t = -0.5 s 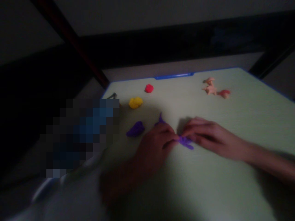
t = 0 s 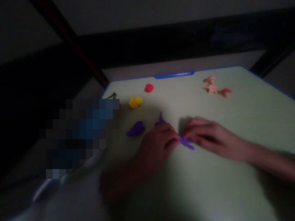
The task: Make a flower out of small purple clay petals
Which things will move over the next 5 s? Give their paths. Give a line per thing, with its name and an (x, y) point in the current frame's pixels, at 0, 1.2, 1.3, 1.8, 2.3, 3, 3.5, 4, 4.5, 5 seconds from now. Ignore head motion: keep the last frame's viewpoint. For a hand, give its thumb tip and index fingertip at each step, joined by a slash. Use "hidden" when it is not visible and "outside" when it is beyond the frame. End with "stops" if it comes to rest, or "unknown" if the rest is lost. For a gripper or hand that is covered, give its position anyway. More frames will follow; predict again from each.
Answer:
left hand: (179, 141)/(182, 143) (178, 142)/(181, 146) (178, 143)/(182, 146) (176, 142)/(179, 144) (176, 145)/(180, 141) (175, 151)/(174, 145) (177, 154)/(180, 145) (175, 148)/(180, 138) (156, 125)/(157, 123) (158, 126)/(158, 125)
right hand: (190, 140)/(184, 143) (195, 145)/(186, 148) (196, 149)/(187, 151) (196, 155)/(184, 149) (194, 154)/(185, 150) (195, 153)/(184, 149) (194, 153)/(185, 150) (198, 139)/(187, 138) (193, 141)/(192, 142) (194, 136)/(191, 137)

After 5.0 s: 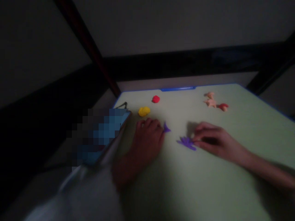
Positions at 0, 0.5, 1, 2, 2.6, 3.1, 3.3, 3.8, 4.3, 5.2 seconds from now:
purple clay flower: (187, 143) (189, 136) stops
small purple clay piece: (166, 128) (171, 129) (186, 144) (185, 146) (189, 154) (187, 148) (174, 136) (167, 131) stops
tiny purple clay ball: hidden hidden hidden hidden hidden hidden (200, 130) (196, 145) (198, 143) (185, 148)
left hand: (163, 134)/(163, 133) (167, 133)/(168, 133) (182, 149)/(185, 148) (184, 149)/(185, 152) (186, 154)/(184, 162) (187, 150)/(185, 156) (176, 139)/(176, 137) (168, 132)/(169, 129) (171, 136)/(173, 132) (188, 148)/(193, 151)
right hand: (195, 144)/(193, 144) (200, 133)/(194, 130) (188, 151)/(182, 140) (187, 151)/(190, 156) (189, 159)/(191, 164) (201, 135)/(206, 149) (199, 133)/(197, 136) (190, 152)/(196, 154) (193, 144)/(193, 151) (183, 156)/(180, 142)

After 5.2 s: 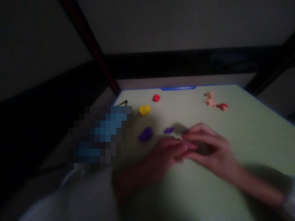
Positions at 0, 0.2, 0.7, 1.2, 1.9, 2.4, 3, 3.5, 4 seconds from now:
tiny purple clay ball: (186, 146) (184, 144) (177, 143) (181, 146) (183, 148) (184, 149) (187, 150) (189, 150) hidden
left hand: (189, 147)/(193, 149) (187, 143)/(189, 146) (179, 136)/(180, 151) (185, 143)/(187, 148) (186, 150)/(182, 154) (192, 151)/(190, 147) (193, 153)/(190, 147) (190, 148)/(191, 151) (185, 143)/(186, 154)
right hand: (184, 154)/(182, 140) (192, 146)/(193, 130) (209, 116)/(207, 117) (206, 118)/(207, 116) (203, 120)/(204, 119) (205, 118)/(204, 119) (204, 119)/(203, 119) (203, 119)/(202, 121) (206, 117)/(203, 120)

